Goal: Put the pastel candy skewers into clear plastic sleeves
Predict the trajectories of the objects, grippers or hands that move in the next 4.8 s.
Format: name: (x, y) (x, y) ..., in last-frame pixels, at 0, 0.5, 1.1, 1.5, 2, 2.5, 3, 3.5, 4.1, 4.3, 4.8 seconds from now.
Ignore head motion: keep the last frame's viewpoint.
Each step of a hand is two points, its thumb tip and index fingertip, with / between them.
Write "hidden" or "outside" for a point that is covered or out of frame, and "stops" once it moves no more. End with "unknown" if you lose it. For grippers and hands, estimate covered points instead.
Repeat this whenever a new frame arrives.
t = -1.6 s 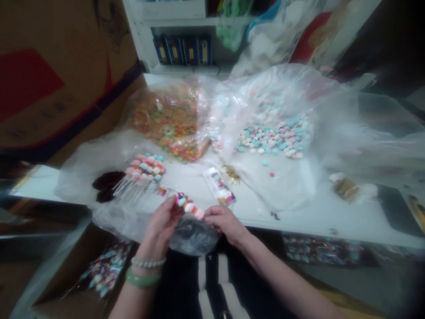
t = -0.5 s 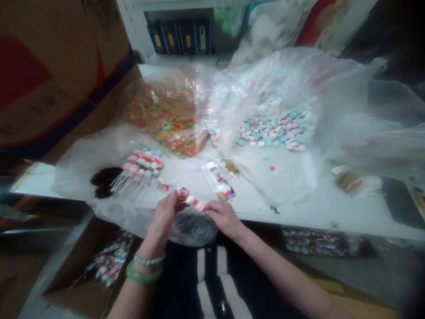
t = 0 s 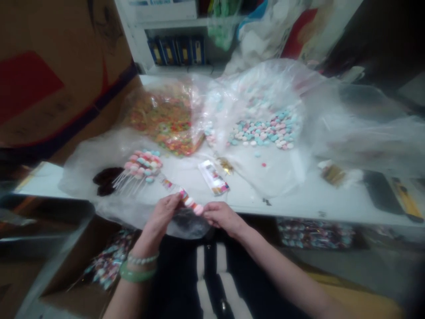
pastel candy skewer: (194, 206) (193, 219) (200, 225) (199, 227) (199, 222) (195, 228) (198, 222) (200, 219) (203, 213) stops
clear printed plastic sleeve: (174, 189) (173, 200) (176, 209) (179, 207) (180, 206) (179, 212) (179, 208) (180, 205) (187, 191) (184, 195) (182, 195)
left hand: (182, 192)/(185, 201) (175, 195)/(183, 194) (187, 208)/(191, 206) (192, 210)/(198, 211) (195, 210)/(199, 211) (176, 201)/(184, 205) (180, 198)/(190, 205) (188, 199)/(192, 204) (201, 212)/(194, 209) (199, 214)/(186, 213) (195, 215)/(191, 206)
right hand: (203, 216)/(200, 217) (203, 232)/(202, 231) (212, 236)/(207, 239) (205, 237)/(204, 240) (208, 231)/(203, 234) (205, 239)/(204, 242) (211, 230)/(207, 234) (212, 228)/(207, 232) (211, 224)/(209, 227) (211, 225)/(207, 226) (210, 227)/(209, 231)

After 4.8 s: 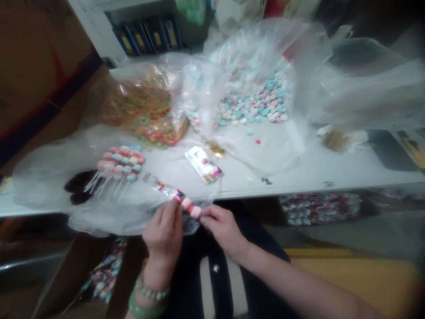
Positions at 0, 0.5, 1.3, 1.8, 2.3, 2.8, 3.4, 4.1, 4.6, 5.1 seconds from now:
pastel candy skewer: (191, 208) (190, 204) (186, 199) (178, 198) (181, 201) (183, 198) (180, 195) (188, 191) (188, 188) (201, 166)
clear printed plastic sleeve: (165, 189) (168, 185) (164, 180) (154, 177) (157, 183) (161, 184) (160, 174) (170, 170) (167, 168) (169, 177)
left hand: (183, 209)/(177, 199) (180, 202)/(177, 196) (162, 193)/(160, 197) (149, 176)/(166, 177) (160, 181)/(172, 182) (166, 182)/(175, 185) (158, 173)/(171, 170) (184, 177)/(191, 180) (171, 171)/(175, 172) (186, 184)/(181, 183)
right hand: (202, 219)/(201, 224) (201, 215)/(198, 218) (197, 210)/(196, 211) (191, 208)/(189, 209) (196, 210)/(193, 217) (194, 205)/(197, 206) (190, 206)/(190, 206) (194, 199)/(191, 203) (199, 197)/(194, 201) (200, 183)/(206, 181)

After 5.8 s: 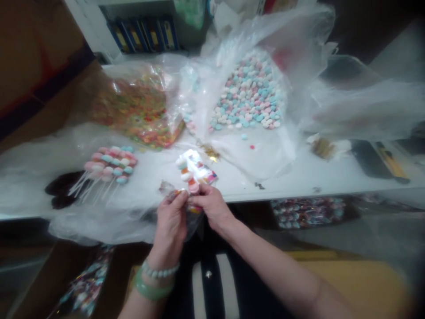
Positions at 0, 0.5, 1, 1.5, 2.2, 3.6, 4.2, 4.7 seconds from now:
pastel candy skewer: (191, 181) (192, 180) (191, 180) (195, 175) (199, 174) (199, 171) (198, 172) (197, 177)
left hand: (190, 191)/(183, 191) (186, 188)/(180, 190) (183, 186)/(176, 191) (192, 190)/(190, 192) (186, 189)/(183, 190) (186, 192)/(185, 193) (190, 192)/(190, 191) (185, 191)/(180, 193)
right hand: (185, 201)/(189, 195) (184, 198)/(190, 198) (181, 200)/(192, 200) (190, 188)/(192, 191) (191, 190)/(193, 192) (198, 184)/(199, 187) (193, 192)/(201, 191) (194, 196)/(201, 195)

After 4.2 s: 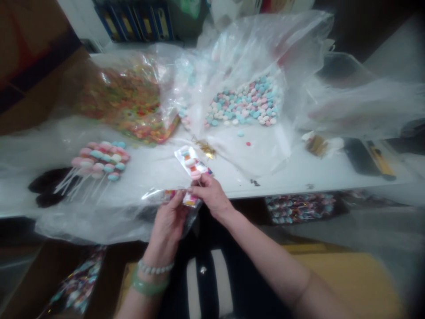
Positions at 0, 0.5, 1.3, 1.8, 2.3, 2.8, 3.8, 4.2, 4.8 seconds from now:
pastel candy skewer: (193, 169) (192, 174) (194, 167) (195, 186) (188, 193) (188, 195) (187, 199) (186, 203) (179, 204)
clear printed plastic sleeve: (173, 196) (170, 197) (173, 193) (159, 190) (150, 188) (150, 191) (155, 184) (159, 185) (152, 187)
left hand: (185, 189)/(184, 189) (179, 188)/(175, 191) (185, 190)/(184, 193) (156, 188)/(159, 187) (144, 185)/(149, 187) (145, 189)/(144, 189) (168, 188)/(169, 184) (171, 191)/(174, 189) (164, 187)/(168, 187)
right hand: (188, 190)/(196, 189) (189, 193)/(195, 192) (188, 188)/(190, 183) (205, 197)/(199, 198) (208, 202)/(199, 205) (207, 202)/(198, 205) (199, 208)/(194, 211) (198, 214)/(197, 214) (195, 211)/(187, 209)

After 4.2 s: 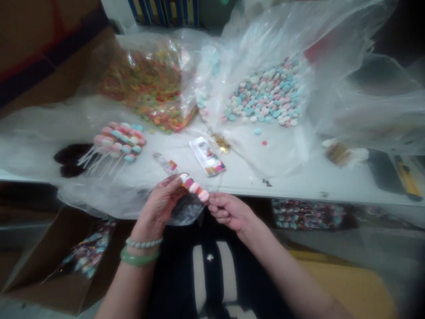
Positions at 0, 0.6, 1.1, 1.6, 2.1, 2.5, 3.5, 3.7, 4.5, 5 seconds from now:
pastel candy skewer: (198, 191) (191, 191) (194, 190) (195, 189) (192, 190) (193, 186) (190, 185) (191, 179) (187, 187) (188, 187)
clear printed plastic sleeve: (174, 170) (168, 171) (171, 170) (170, 172) (173, 170) (172, 167) (175, 170) (179, 164) (176, 174) (175, 179)
left hand: (185, 177)/(187, 176) (179, 172)/(181, 174) (181, 173)/(185, 177) (180, 173)/(186, 177) (187, 175)/(189, 178) (189, 178)/(188, 172) (184, 168)/(191, 177) (190, 170)/(196, 176) (179, 166)/(186, 170) (177, 173)/(183, 175)
right hand: (208, 203)/(207, 203) (205, 200)/(197, 197) (204, 201)/(206, 201) (207, 200)/(210, 201) (201, 201)/(202, 203) (202, 198)/(196, 199) (198, 195)/(196, 196) (199, 192)/(197, 193) (198, 198)/(192, 199) (201, 192)/(195, 194)

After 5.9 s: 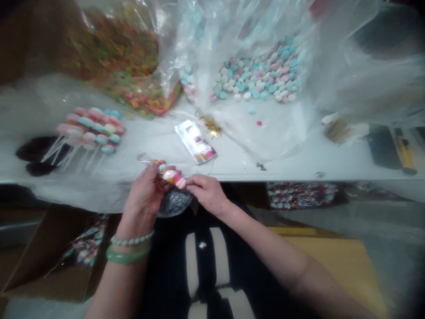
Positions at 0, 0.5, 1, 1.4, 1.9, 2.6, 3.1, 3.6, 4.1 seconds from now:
pastel candy skewer: (174, 178) (175, 181) (178, 173) (181, 171) (176, 176) (167, 172) (163, 175) (170, 175) (181, 161)
clear printed plastic sleeve: (163, 170) (166, 173) (170, 164) (171, 163) (168, 170) (166, 171) (161, 173) (166, 172) (182, 157)
left hand: (157, 163)/(165, 164) (160, 166)/(170, 170) (178, 168)/(179, 171) (185, 179)/(184, 173) (172, 161)/(177, 163) (181, 170)/(181, 175) (177, 170)/(187, 174) (182, 179)/(188, 174) (180, 171)/(180, 177)
right hand: (186, 187)/(179, 189) (187, 191)/(179, 193) (191, 184)/(186, 186) (193, 183)/(187, 185) (187, 184)/(184, 191) (192, 185)/(186, 185) (183, 190)/(178, 189) (184, 179)/(185, 186) (205, 143)/(204, 147)

